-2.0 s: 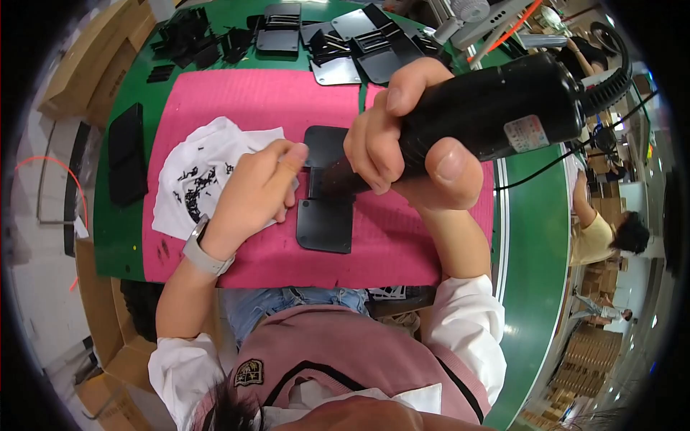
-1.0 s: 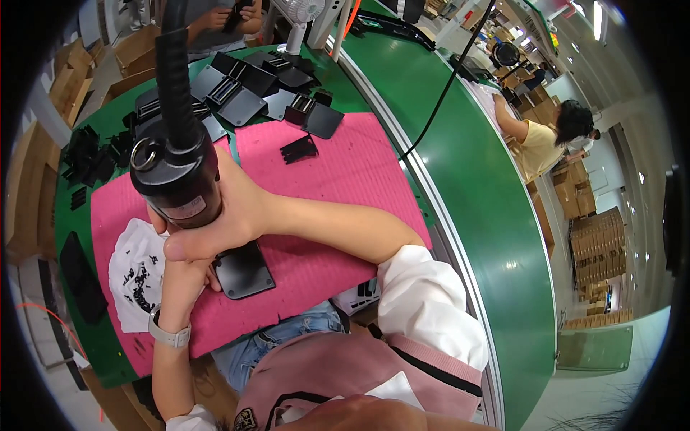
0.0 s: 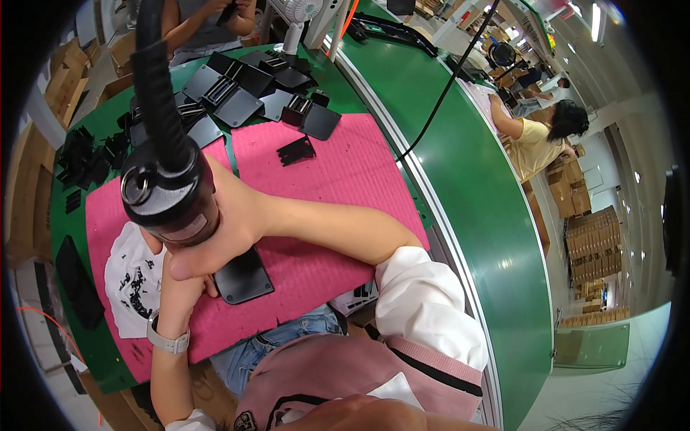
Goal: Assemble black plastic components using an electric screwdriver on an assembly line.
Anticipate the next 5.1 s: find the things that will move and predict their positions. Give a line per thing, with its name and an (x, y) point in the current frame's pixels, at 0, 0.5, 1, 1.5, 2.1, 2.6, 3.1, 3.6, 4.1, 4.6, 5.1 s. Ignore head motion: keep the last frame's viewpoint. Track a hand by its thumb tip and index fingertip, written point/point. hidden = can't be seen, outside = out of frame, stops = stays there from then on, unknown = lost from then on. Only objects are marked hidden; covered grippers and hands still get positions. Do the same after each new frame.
black electric screwdriver: (172, 203) (158, 233) (312, 155) (368, 151) stops
black hinged folding stand: (234, 263) (236, 262) (238, 230) (212, 258) (165, 275) (122, 418) hidden hidden hidden hidden hidden
black hinged folding stand: (222, 93) (222, 93) (222, 93) (222, 93) (222, 93) (222, 93) (219, 84) (123, 234) (63, 293) (71, 286) (131, 267)
left hand: (208, 251)/(212, 258) (202, 249)/(206, 260) (228, 256)/(203, 213) (194, 261)/(183, 234) (113, 263)/(129, 240) (110, 422)/(112, 415) (76, 396)/(70, 389) (126, 244)/(131, 218) (54, 305)/(52, 292) (61, 300)/(62, 286) (106, 274)/(107, 248)
right hand: (182, 280)/(139, 208) (174, 299)/(156, 254) (304, 180)/(313, 142) (236, 265)/(212, 235) (228, 229)/(222, 250) (237, 196)/(238, 192) (225, 112)/(237, 77) (166, 259)/(127, 197) (81, 212)/(71, 193) (79, 210)/(80, 202) (136, 230)/(133, 234)

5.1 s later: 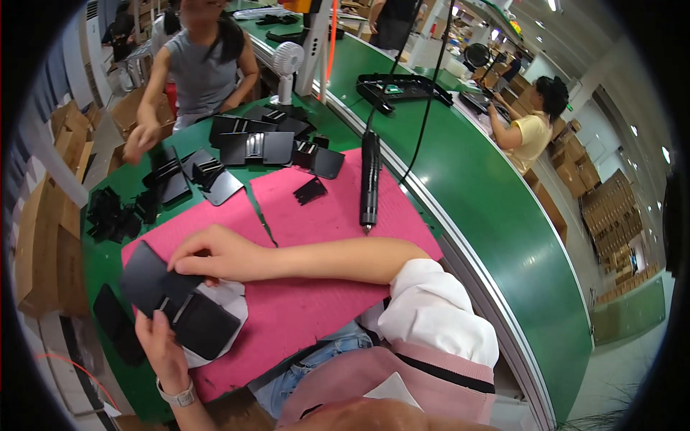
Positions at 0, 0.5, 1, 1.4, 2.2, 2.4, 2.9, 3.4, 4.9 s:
black electric screwdriver: (370, 180) (370, 180) (370, 180) (370, 180) (370, 180) (370, 180) (370, 180) (366, 178) (302, 180)
black hinged folding stand: (178, 302) (235, 273) (231, 277) (234, 276) (275, 271) stops
small black cover plate: hidden (235, 269) (233, 280) (235, 279) (277, 268) stops
left hand: (153, 310)/(152, 289) (219, 278)/(218, 264) (215, 287)/(215, 270) (218, 286)/(214, 269) (190, 325)/(179, 312) (192, 315)/(184, 307) (176, 312)/(172, 310) (200, 287)/(197, 286) (258, 267)/(260, 264)
right hand: (181, 269)/(178, 274) (234, 256)/(229, 255) (234, 270)/(231, 267) (231, 264)/(225, 227) (279, 254)/(283, 237) (278, 256)/(284, 238) (332, 185)/(338, 169) (353, 172)/(362, 160) (360, 146)/(299, 134)

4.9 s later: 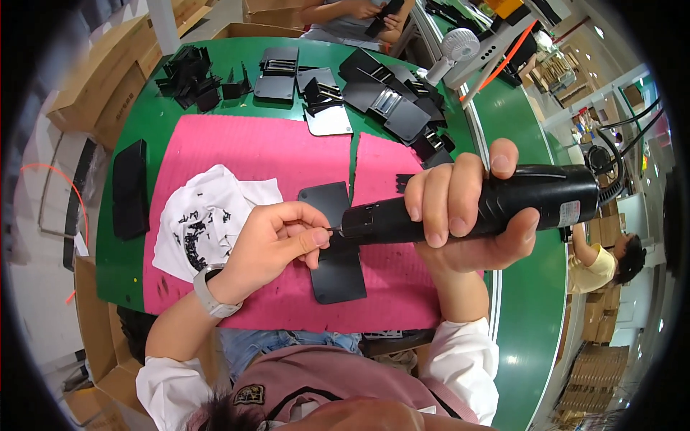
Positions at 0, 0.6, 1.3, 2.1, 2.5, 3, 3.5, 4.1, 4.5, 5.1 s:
black electric screwdriver: (469, 205) (457, 210) (452, 203) (443, 210) (450, 217) (436, 214) (419, 232) (414, 226) (454, 205) (471, 226)
black hinged folding stand: (332, 242) (332, 242) (332, 242) (332, 242) (332, 242) (332, 242) (333, 244) (338, 244) (333, 244) (291, 267)
left hand: (323, 235)/(326, 231) (323, 242)/(325, 237) (322, 252)/(320, 246) (322, 244)/(317, 241) (330, 250)/(327, 245) (327, 250)/(324, 228) (318, 236)/(310, 221) (318, 239)/(305, 223) (324, 263)/(306, 201) (295, 278)/(262, 225)
right hand: (549, 223)/(506, 157) (536, 208)/(488, 151) (435, 219)/(417, 172) (422, 235)/(401, 179) (528, 210)/(484, 168) (514, 186)/(467, 155) (370, 262)/(367, 202) (338, 274)/(346, 217) (409, 218)/(416, 162) (322, 284)/(318, 255)

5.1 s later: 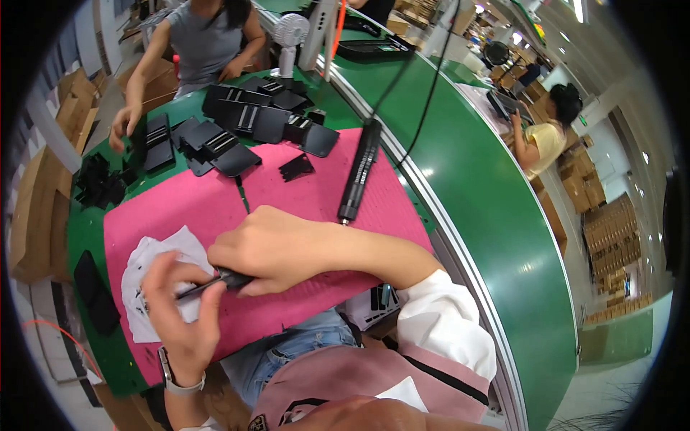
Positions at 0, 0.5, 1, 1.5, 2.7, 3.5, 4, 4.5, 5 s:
black hinged folding stand: (216, 282) (175, 329) (139, 408) hidden hidden hidden hidden hidden hidden
black hinged folding stand: (221, 148) (221, 148) (213, 138) (152, 250) (161, 257) (192, 234) (194, 238) (205, 253) (253, 254)
small black cover plate: hidden hidden hidden hidden hidden (206, 191) (202, 235) (210, 252) (253, 251)
left hand: (216, 287)/(163, 254) (128, 330)/(123, 308) (119, 423)/(125, 418) (129, 282)/(130, 251) (135, 253)/(138, 232) (183, 239)/(182, 219) (189, 247)/(183, 226) (205, 255)/(193, 224) (153, 292)/(146, 286)
right hand: (248, 285)/(227, 262) (233, 301)/(215, 287) (223, 160)/(237, 119) (188, 273)/(165, 217) (300, 83)/(311, 72) (234, 171)/(235, 166) (228, 217)/(234, 217) (234, 236)/(228, 216) (271, 242)/(270, 230)

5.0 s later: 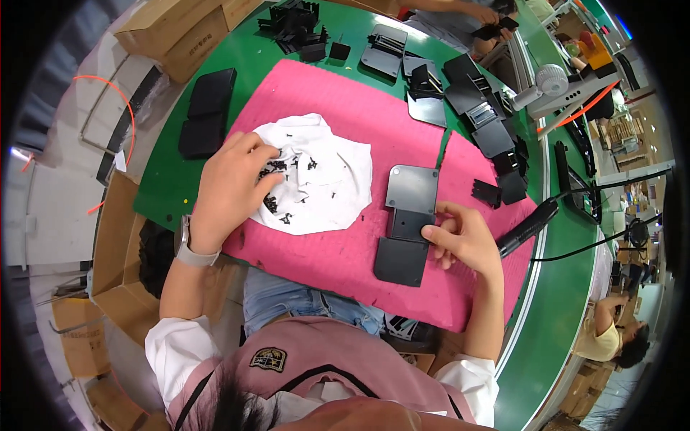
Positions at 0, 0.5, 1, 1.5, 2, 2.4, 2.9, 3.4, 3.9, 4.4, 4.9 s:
black electric screwdriver: (526, 228) (526, 228) (532, 239) (514, 218) (561, 190) (542, 185) (532, 174) (628, 284) (579, 249) (549, 214) (542, 208)
left hand: (281, 169)/(279, 157) (278, 157)/(275, 154) (248, 136)/(245, 138) (266, 126)/(261, 130) (331, 123)/(330, 139) (310, 134)/(309, 145) (289, 142)/(293, 136) (380, 210)/(383, 202) (383, 232)/(387, 221) (382, 217)/(377, 217) (393, 223)/(381, 227)
right hand: (428, 230)/(427, 216) (427, 229)/(431, 234) (522, 220)/(534, 225) (509, 198)/(532, 195) (530, 160)/(513, 122) (496, 174)/(474, 126) (488, 173)/(470, 130) (587, 250)/(583, 202) (578, 230)/(566, 188) (548, 208)/(536, 175) (502, 209)/(502, 189)

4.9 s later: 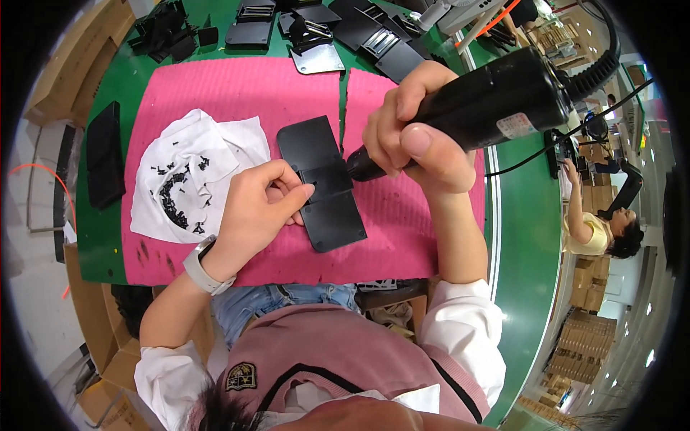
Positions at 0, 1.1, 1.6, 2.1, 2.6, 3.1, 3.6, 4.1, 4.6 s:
black electric screwdriver: (458, 116) (450, 146) (433, 148) (413, 155) (385, 148) (463, 155) (492, 193) stops
black hinged folding stand: (322, 183) (323, 185) (323, 185) (322, 183) (325, 185) (325, 187) (297, 224) (155, 261) hidden
left hand: (309, 189)/(298, 199) (310, 201)/(305, 195) (312, 200)/(298, 173) (306, 180)/(294, 157) (306, 182)/(293, 163) (320, 229)/(290, 158) (265, 224)/(226, 186) (113, 259)/(109, 235) (89, 294)/(96, 291)
right hand: (409, 134)/(406, 110) (521, 117)/(487, 80) (502, 126)/(453, 90) (344, 166)/(352, 122) (309, 167)/(331, 134) (452, 147)/(457, 115) (318, 238)/(306, 200) (321, 235)/(301, 226) (411, 79)/(430, 65)

